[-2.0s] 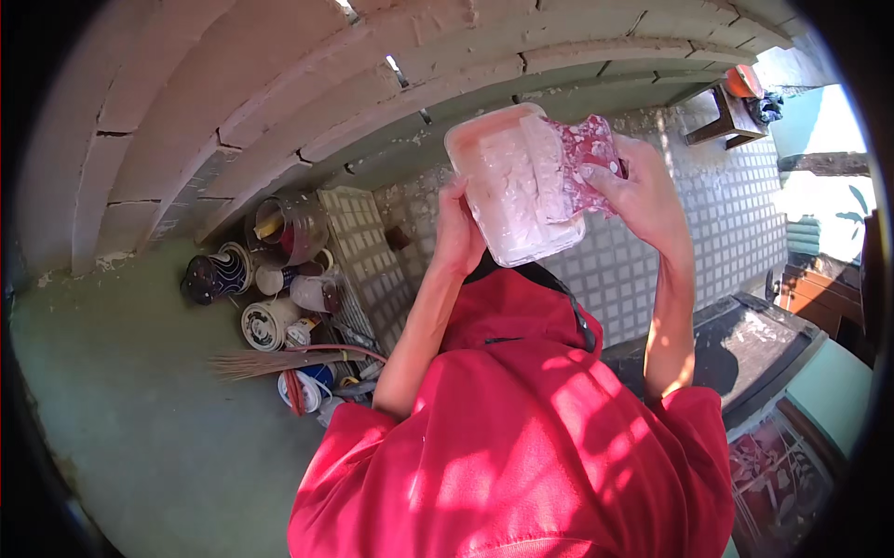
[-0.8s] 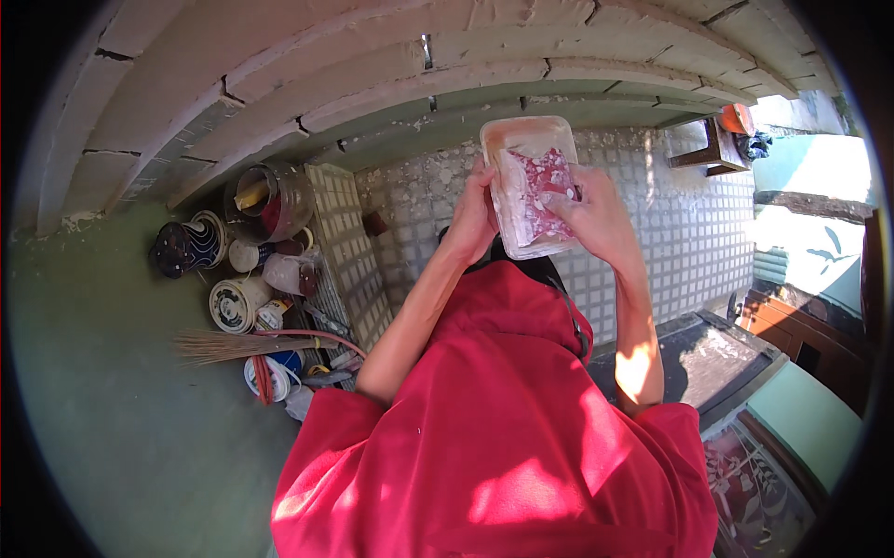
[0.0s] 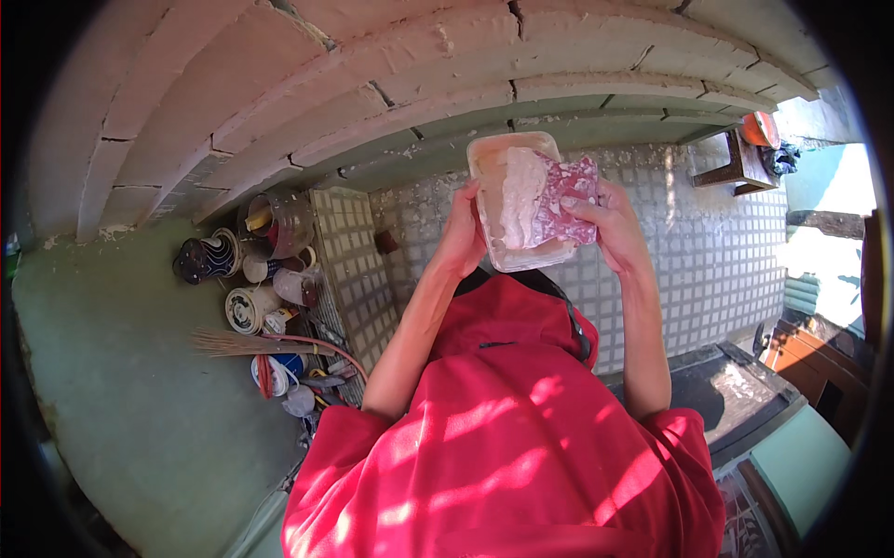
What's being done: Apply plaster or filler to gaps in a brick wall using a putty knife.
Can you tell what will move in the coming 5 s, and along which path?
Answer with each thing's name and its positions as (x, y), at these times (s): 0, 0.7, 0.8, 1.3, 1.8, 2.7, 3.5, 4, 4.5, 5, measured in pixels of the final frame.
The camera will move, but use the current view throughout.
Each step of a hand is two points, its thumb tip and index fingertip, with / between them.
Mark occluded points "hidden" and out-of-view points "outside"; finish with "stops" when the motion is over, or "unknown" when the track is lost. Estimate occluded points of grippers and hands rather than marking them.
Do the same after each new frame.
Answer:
white rectangular plastic tub of plaster: (520, 199) (469, 177) (460, 178) (432, 163) (425, 154) (414, 191) (418, 269) (408, 283) (409, 288) (408, 292)
red plastic putty scraper: (562, 201) (515, 177) (508, 173) (481, 153) (456, 143) (413, 80) (419, 74) (423, 75) (404, 80) (444, 70)
left hand: (474, 181)/(505, 178) (429, 172)/(453, 167) (422, 175)/(444, 170) (396, 161)/(419, 156) (388, 153)/(409, 147) (379, 192)/(400, 184) (385, 274)/(402, 260) (376, 288)/(393, 275) (375, 294)/(391, 280) (374, 297)/(390, 284)
right hand: (566, 205)/(557, 188) (517, 186)/(516, 182) (509, 180)/(506, 177) (488, 164)/(483, 152) (465, 154)/(459, 146) (422, 93)/(406, 83) (426, 91)/(410, 79) (436, 94)/(418, 77) (419, 97)/(400, 84) (459, 91)/(441, 73)

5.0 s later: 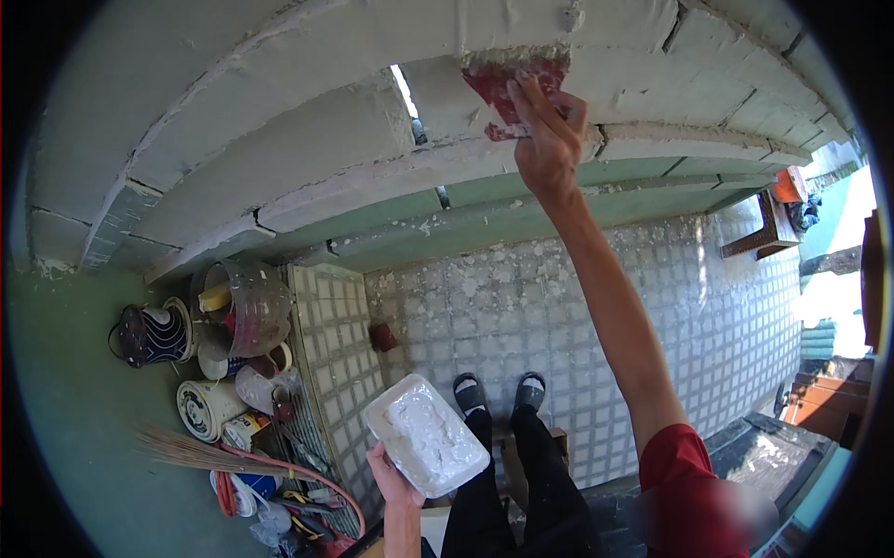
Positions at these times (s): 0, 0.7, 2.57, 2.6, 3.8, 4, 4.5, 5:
white rectangular plastic tub of plaster: (426, 435) (438, 437) (400, 451) (400, 451) (410, 455) stops
red plastic putty scraper: (514, 88) (504, 150) (440, 106) (438, 110) (432, 127) (580, 101) (505, 96) (475, 148)
left hand: (376, 442)/(399, 420) (386, 444)/(410, 422) (349, 456)/(373, 436) (348, 455)/(372, 435) (357, 460)/(381, 439) stops
right hand: (532, 128)/(512, 90) (523, 181)/(502, 150) (461, 151)/(445, 101) (454, 158)/(434, 107) (458, 156)/(437, 121) (571, 130)/(586, 87) (512, 149)/(514, 97) (488, 166)/(464, 141)

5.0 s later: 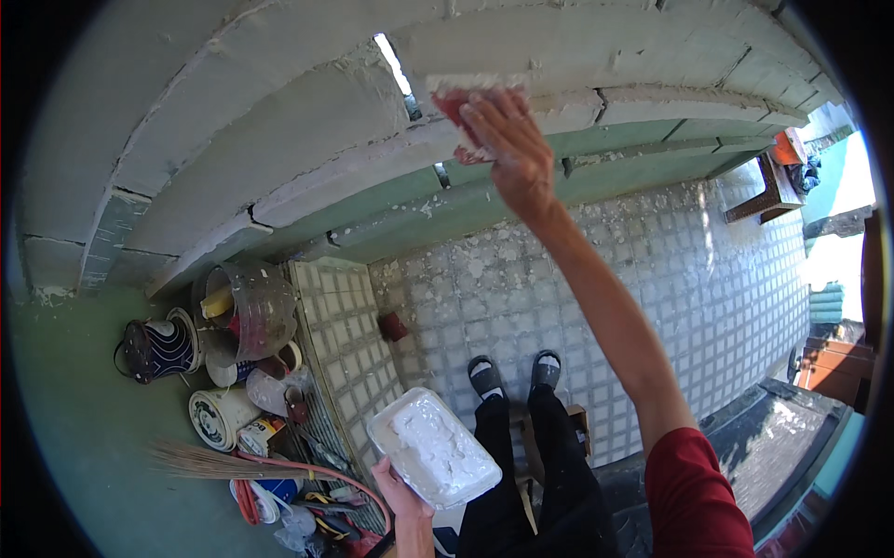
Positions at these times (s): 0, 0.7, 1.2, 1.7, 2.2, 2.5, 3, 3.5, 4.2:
red plastic putty scraper: (478, 114) (489, 100) (485, 112) (500, 73) (492, 95) (491, 84) (491, 108) (528, 79) (516, 82)
right hand: (493, 132)/(466, 107) (511, 123)/(481, 96) (512, 137)/(475, 102) (540, 93)/(501, 66) (524, 99)/(491, 80) (526, 89)/(495, 72) (526, 109)/(494, 92) (533, 117)/(530, 76) (515, 132)/(517, 81)

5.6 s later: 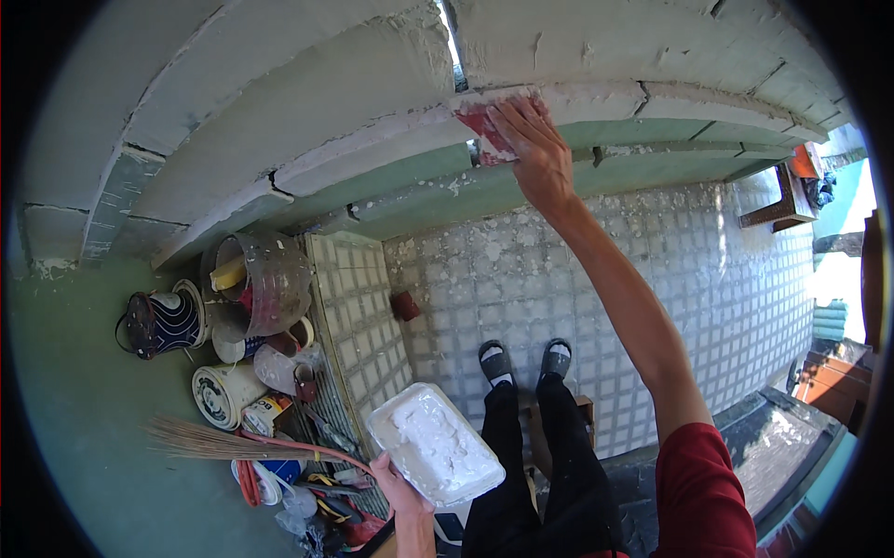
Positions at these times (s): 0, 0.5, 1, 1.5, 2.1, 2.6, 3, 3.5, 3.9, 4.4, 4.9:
white rectangular plastic tub of plaster: (434, 445) (434, 446) (432, 452) (424, 451) (420, 450) (445, 443) (469, 435) (482, 432) (499, 435) (488, 446) (494, 441)
red plastic putty scraper: (497, 123) (516, 110) (534, 107) (448, 90) (482, 93) (623, 55) (594, 83) (617, 71) (600, 50) (595, 72) (623, 61)
left hand: (379, 454)/(400, 427) (377, 456)/(401, 429) (377, 460)/(402, 434) (367, 457)/(390, 437) (362, 453)/(387, 427) (385, 448)/(410, 420) (409, 445)/(433, 417) (419, 439)/(442, 412) (440, 443)/(465, 412) (428, 456)/(453, 427) (432, 450)/(460, 422)
right hand: (519, 140)/(496, 110) (535, 130)/(510, 100) (555, 129)/(538, 87) (460, 138)/(452, 81) (504, 140)/(491, 84) (660, 80)/(626, 45) (625, 88)/(600, 72) (656, 84)/(635, 59) (647, 63)/(612, 36) (630, 87)/(607, 66) (638, 86)/(623, 56)

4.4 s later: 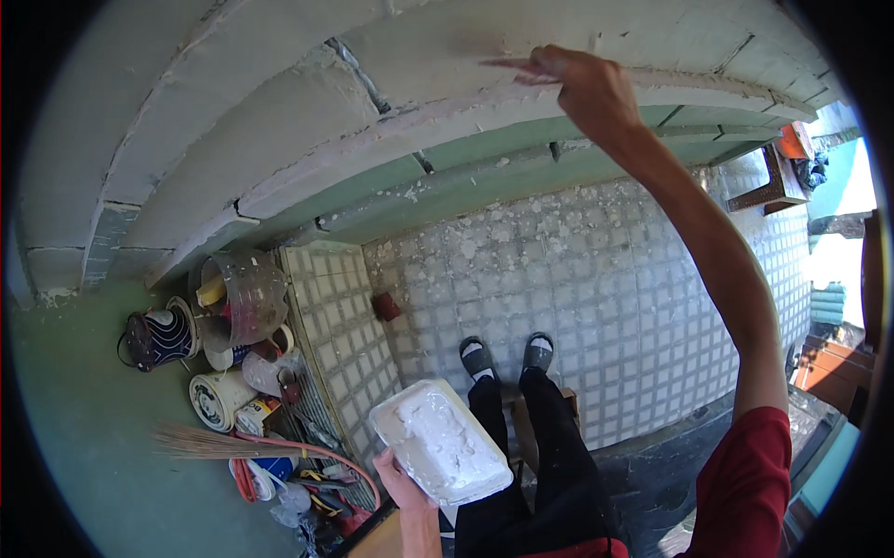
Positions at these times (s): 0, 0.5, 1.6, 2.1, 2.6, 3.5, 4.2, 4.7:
white rectangular plastic tub of plaster: (440, 442) (446, 438) (438, 430) (432, 435) (430, 438) (410, 439) (400, 436) (403, 439)
red plastic putty scraper: (524, 70) (554, 54) (495, 65) (517, 79) (490, 64) (550, 55) (481, 113) (531, 106)
left hand: (383, 450)/(408, 423) (387, 444)/(414, 419) (378, 436)/(400, 411) (373, 437)/(396, 413) (371, 442)/(394, 418) (352, 437)/(379, 417) stops
right hand: (564, 80)/(536, 62) (573, 78)/(553, 49) (524, 92)/(514, 60) (534, 87)/(526, 75) (491, 108)/(491, 65) (541, 97)/(550, 52) (493, 129)/(481, 99) (538, 122)/(525, 92)

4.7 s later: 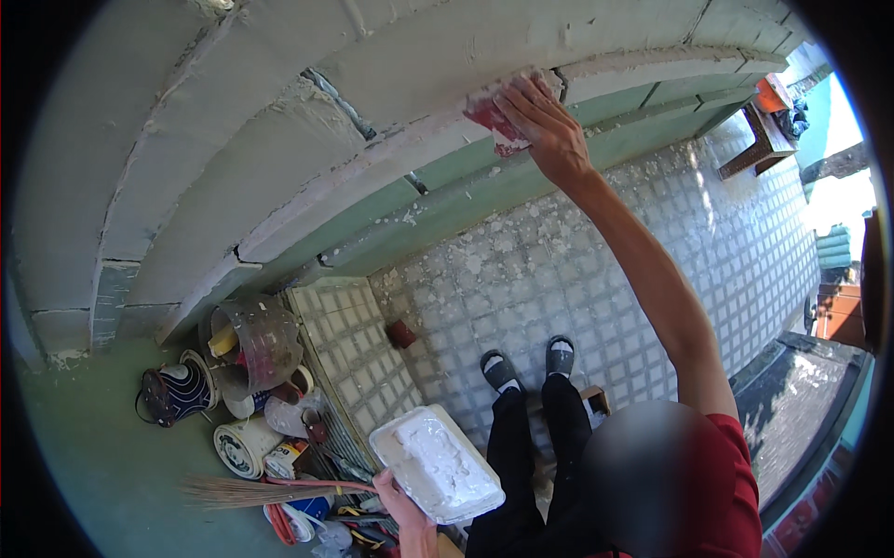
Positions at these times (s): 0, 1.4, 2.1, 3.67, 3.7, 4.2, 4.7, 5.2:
white rectangular plastic tub of plaster: (436, 465) (426, 465) (428, 469) (424, 467) (425, 468) (423, 476) stops
red plastic putty scraper: (508, 110) (390, 131) (485, 118) (359, 138) (362, 143) (395, 127) (445, 85) (518, 55)
left hand: (379, 470)/(402, 446) (372, 475)/(392, 451) (373, 477)/(394, 453) (369, 471)/(394, 452) (370, 471)/(394, 452) (369, 478)/(394, 457) (366, 482)/(390, 464) (369, 483)/(393, 464)
right hand: (517, 124)/(499, 97) (422, 150)/(402, 106) (481, 138)/(478, 84) (409, 145)/(380, 104) (408, 152)/(379, 112) (422, 159)/(396, 113) (455, 137)/(447, 82) (518, 94)/(523, 46)

